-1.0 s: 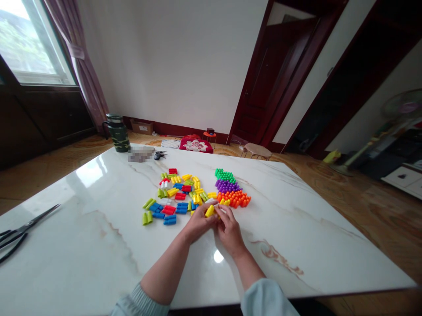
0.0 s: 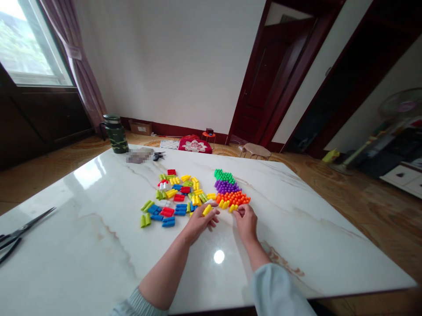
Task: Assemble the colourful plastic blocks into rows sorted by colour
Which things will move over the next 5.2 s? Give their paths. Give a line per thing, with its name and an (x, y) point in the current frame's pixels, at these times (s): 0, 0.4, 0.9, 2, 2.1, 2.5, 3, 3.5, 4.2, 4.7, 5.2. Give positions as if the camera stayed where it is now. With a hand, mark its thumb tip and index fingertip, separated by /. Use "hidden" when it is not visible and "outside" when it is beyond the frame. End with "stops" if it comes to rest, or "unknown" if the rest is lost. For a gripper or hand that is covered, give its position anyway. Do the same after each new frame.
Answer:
yellow plastic block: (207, 210) (211, 214) (211, 209) (240, 207) stops
left hand: (218, 209)/(219, 206) (222, 218)/(220, 207) (216, 207)/(219, 199) (217, 207)/(221, 208) (216, 207)/(221, 207) (213, 209)/(216, 209) (174, 176)/(178, 170) (171, 181)/(180, 175) (178, 198)/(185, 193) (193, 191)/(202, 180) (195, 200)/(202, 189)
right hand: (235, 208)/(238, 210) (233, 205)/(237, 210) (212, 213)/(211, 209) (243, 212)/(247, 207) (242, 212)/(246, 211) (222, 218)/(222, 219) stops

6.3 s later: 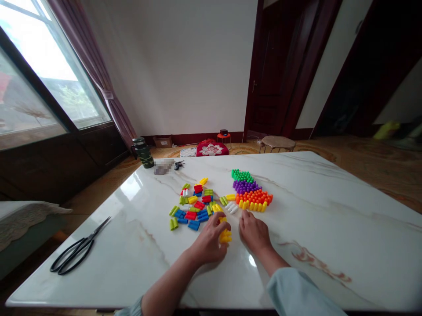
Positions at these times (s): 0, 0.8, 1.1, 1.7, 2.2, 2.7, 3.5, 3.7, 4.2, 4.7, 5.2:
yellow plastic block: (226, 237) (223, 217) (227, 220) (271, 208) (276, 205) (270, 205) stops
yellow plastic block: hidden (215, 221) (214, 220) (215, 221) (215, 221) (216, 221) (219, 223) (223, 225) (235, 223) (258, 226) (250, 217)
left hand: (221, 244)/(232, 231) (211, 225)/(219, 220) (213, 225)/(219, 220) (214, 224)/(219, 219) (214, 224)/(219, 219) (214, 224)/(219, 219) (214, 225)/(219, 216) (216, 225)/(221, 225) stops
right hand: (243, 218)/(243, 217) (232, 219)/(222, 209) (229, 220)/(226, 218) (276, 207)/(274, 205) (280, 209)/(277, 200) (276, 209)/(272, 201) (227, 223)/(223, 223) (228, 228)/(225, 223) (233, 222)/(230, 219) (256, 227)/(251, 225) (251, 212)/(248, 211)

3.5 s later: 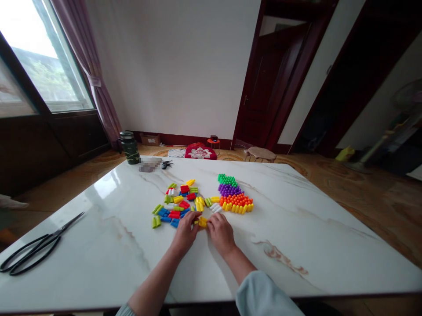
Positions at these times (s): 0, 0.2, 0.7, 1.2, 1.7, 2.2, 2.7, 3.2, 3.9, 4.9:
yellow plastic block: (202, 222) (205, 224) (217, 222) (238, 226) (231, 218) (229, 212) (225, 208) stops
yellow plastic block: (198, 205) (198, 205) (198, 205) (198, 205) (198, 205) (198, 205) (198, 205) (198, 205) (199, 204) (236, 216)
left hand: (197, 224)/(202, 216) (199, 225)/(204, 225) (200, 225)/(204, 224) (201, 224)/(205, 225) (200, 224)/(204, 225) (201, 224)/(204, 224) (200, 225)/(204, 224) (195, 227)/(204, 219) (195, 223)/(201, 215) (198, 224)/(203, 221)
right hand: (210, 223)/(206, 223) (211, 228)/(208, 222) (216, 222)/(213, 219) (235, 227)/(232, 225) (233, 214)/(230, 213) (229, 221)/(225, 218) (225, 221)/(220, 213) (211, 223)/(204, 211) (202, 207)/(199, 200) (237, 217)/(239, 216)

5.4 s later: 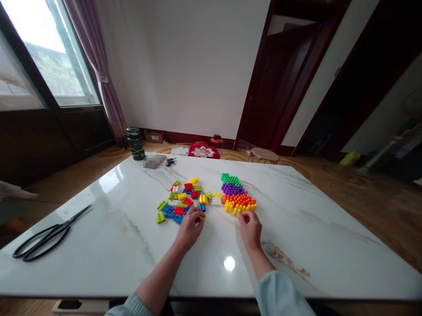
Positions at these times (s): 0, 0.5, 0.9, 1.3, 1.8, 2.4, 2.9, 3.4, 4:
yellow plastic block: (194, 181) (194, 181) (194, 181) (194, 181) (194, 181) (194, 178) (209, 179) (209, 191) (208, 214)
yellow plastic block: (218, 195) (218, 195) (218, 195) (218, 195) (218, 195) (218, 195) (218, 195) (219, 194) (213, 217)
left hand: (202, 220)/(206, 219) (202, 220)/(206, 219) (202, 220)/(207, 219) (202, 211)/(206, 205) (207, 203)/(209, 197) (197, 179)/(193, 175) (210, 184)/(212, 183) (218, 199)/(220, 194) (211, 216)/(213, 214)
right hand: (240, 213)/(241, 216) (236, 216)/(232, 214) (223, 220)/(220, 220) (219, 221)/(216, 222) (220, 222)/(215, 221) stops

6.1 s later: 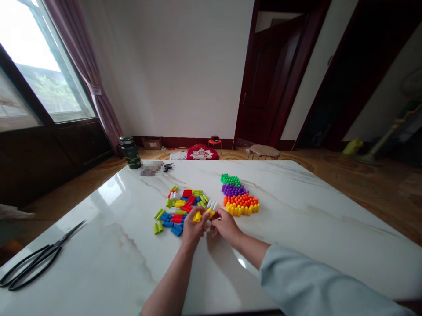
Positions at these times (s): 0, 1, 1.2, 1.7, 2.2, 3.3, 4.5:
yellow plastic block: (198, 217) (204, 222) (204, 222) (206, 220) (206, 219) hidden hidden
yellow plastic block: (210, 213) (219, 212) (219, 212) (248, 214) (246, 212) hidden (247, 213)
left hand: (211, 213)/(206, 212) (217, 220)/(215, 221) (216, 220)/(214, 220) (218, 221)/(216, 217) (216, 221)/(216, 214) (215, 222)/(216, 210) (216, 225)/(217, 217)
right hand: (209, 220)/(210, 216) (218, 215)/(218, 211) (218, 216)/(218, 210) (249, 216)/(249, 213) (248, 215)/(252, 212) (223, 216)/(219, 214) (217, 219)/(213, 218)

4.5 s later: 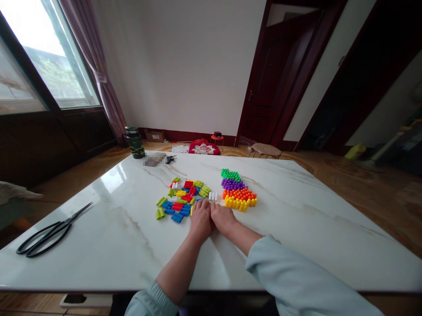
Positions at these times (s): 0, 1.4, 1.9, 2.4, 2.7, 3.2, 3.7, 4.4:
yellow plastic block: hidden hidden (212, 206) (212, 200) (211, 197) (229, 192) (230, 203) (228, 206)
left hand: (214, 215)/(216, 208) (216, 213)/(217, 209) (209, 210)/(215, 202) (212, 204)/(211, 202) (209, 202)/(209, 198) (212, 204)/(213, 201) (211, 205)/(213, 203) (199, 195)/(206, 195)
right hand: (216, 210)/(212, 208) (262, 206)/(255, 201) (243, 200)/(238, 199) (216, 204)/(213, 196) (212, 202)/(214, 199) (233, 196)/(230, 192) (236, 206)/(232, 206) (233, 185)/(228, 196)

